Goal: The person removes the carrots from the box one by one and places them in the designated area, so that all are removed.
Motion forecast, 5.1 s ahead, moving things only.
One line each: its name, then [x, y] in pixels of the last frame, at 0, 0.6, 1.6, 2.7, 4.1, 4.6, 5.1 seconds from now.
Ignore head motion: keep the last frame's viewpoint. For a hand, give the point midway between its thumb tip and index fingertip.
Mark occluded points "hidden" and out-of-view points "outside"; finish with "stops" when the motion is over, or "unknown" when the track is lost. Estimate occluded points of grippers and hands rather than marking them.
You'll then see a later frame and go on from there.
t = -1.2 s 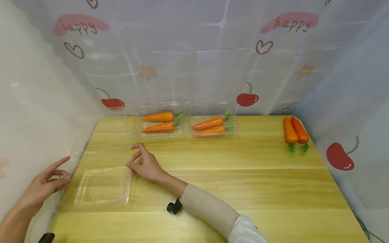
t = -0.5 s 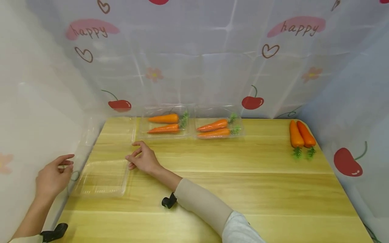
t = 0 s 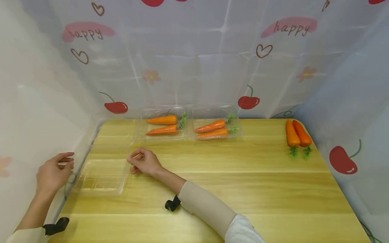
clear plastic clamshell box: [164, 124] [164, 124] [164, 124] [163, 126] [167, 141] [168, 149] [174, 158]
light orange toy carrot: [163, 120] [163, 120] [163, 120] [165, 121] [166, 135] [167, 142] [173, 149]
dark orange toy carrot: [163, 130] [163, 130] [163, 130] [163, 132] [167, 148] [168, 158] [175, 166]
left hand: [75, 158] [75, 155] [131, 145] [140, 141] [142, 156] [144, 167] [150, 178]
right hand: [130, 159] [162, 153] [192, 140] [189, 134] [196, 145] [199, 153] [207, 160]

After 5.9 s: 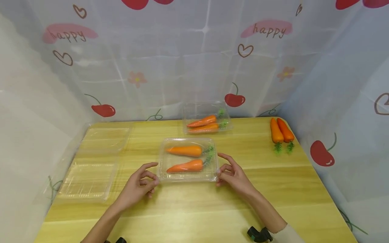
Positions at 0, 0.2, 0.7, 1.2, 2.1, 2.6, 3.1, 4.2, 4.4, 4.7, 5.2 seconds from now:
clear plastic clamshell box: [188, 159] [193, 160] [199, 161] [199, 162] [200, 162] [201, 164] [202, 164] [202, 164] [202, 165] [204, 167] [205, 167]
light orange toy carrot: [187, 151] [192, 151] [197, 151] [197, 152] [197, 151] [198, 153] [198, 154] [200, 155] [199, 156] [202, 157] [201, 159]
dark orange toy carrot: [187, 167] [192, 167] [198, 168] [197, 169] [199, 168] [201, 170] [200, 171] [201, 171] [202, 172] [204, 174] [204, 175]
left hand: [160, 173] [165, 172] [170, 171] [171, 173] [176, 178] [176, 179] [177, 181] [177, 183] [175, 185] [175, 180] [176, 177]
right hand: [219, 163] [224, 165] [230, 163] [230, 164] [233, 168] [233, 172] [233, 172] [233, 174] [233, 175] [236, 180] [240, 171]

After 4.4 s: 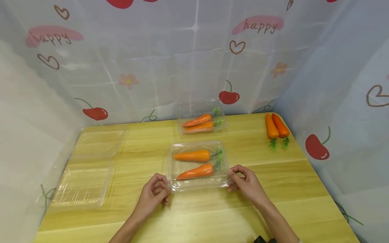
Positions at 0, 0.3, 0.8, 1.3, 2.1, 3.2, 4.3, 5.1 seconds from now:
clear plastic clamshell box: [198, 165] [200, 167] [201, 167] [201, 167] [202, 164] [204, 159] [202, 155] [202, 155]
light orange toy carrot: [194, 156] [197, 157] [197, 159] [197, 159] [197, 159] [200, 170] [199, 166] [199, 166]
dark orange toy carrot: [198, 172] [199, 174] [199, 176] [199, 176] [199, 176] [205, 192] [203, 187] [203, 187]
left hand: [171, 186] [171, 181] [172, 178] [171, 170] [170, 148] [174, 142] [174, 137] [172, 157]
right hand: [229, 174] [232, 178] [236, 169] [235, 165] [235, 144] [230, 143] [229, 140] [229, 147]

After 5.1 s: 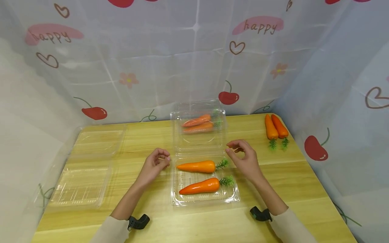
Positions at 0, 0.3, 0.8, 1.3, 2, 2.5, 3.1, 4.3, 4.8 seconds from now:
light orange toy carrot: [199, 167] [199, 167] [198, 168] [198, 170] [201, 168] [211, 163] [226, 156] [256, 133] [259, 129]
left hand: [172, 157] [174, 166] [176, 172] stops
right hand: [228, 148] [215, 162] [208, 169] [208, 171] [211, 169] [221, 166] [237, 160] [262, 138] [264, 133]

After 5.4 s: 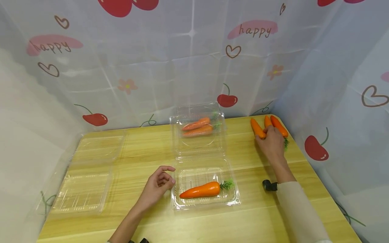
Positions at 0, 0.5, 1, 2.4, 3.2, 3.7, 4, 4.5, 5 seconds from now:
right hand: [263, 134] [265, 134] [265, 133] [264, 131] [220, 160] [209, 190] stops

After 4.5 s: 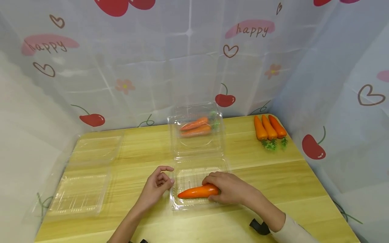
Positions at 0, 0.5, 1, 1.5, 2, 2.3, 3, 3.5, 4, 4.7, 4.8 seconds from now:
dark orange toy carrot: [200, 192] [200, 189] [203, 183] [214, 174] [226, 169] [231, 168] [252, 163] [267, 162] [283, 162] [289, 160] [289, 160]
right hand: [208, 193] [207, 190] [209, 186] [220, 179] [232, 175] [238, 173] [257, 170] [271, 169] [288, 168] [293, 165] [292, 165]

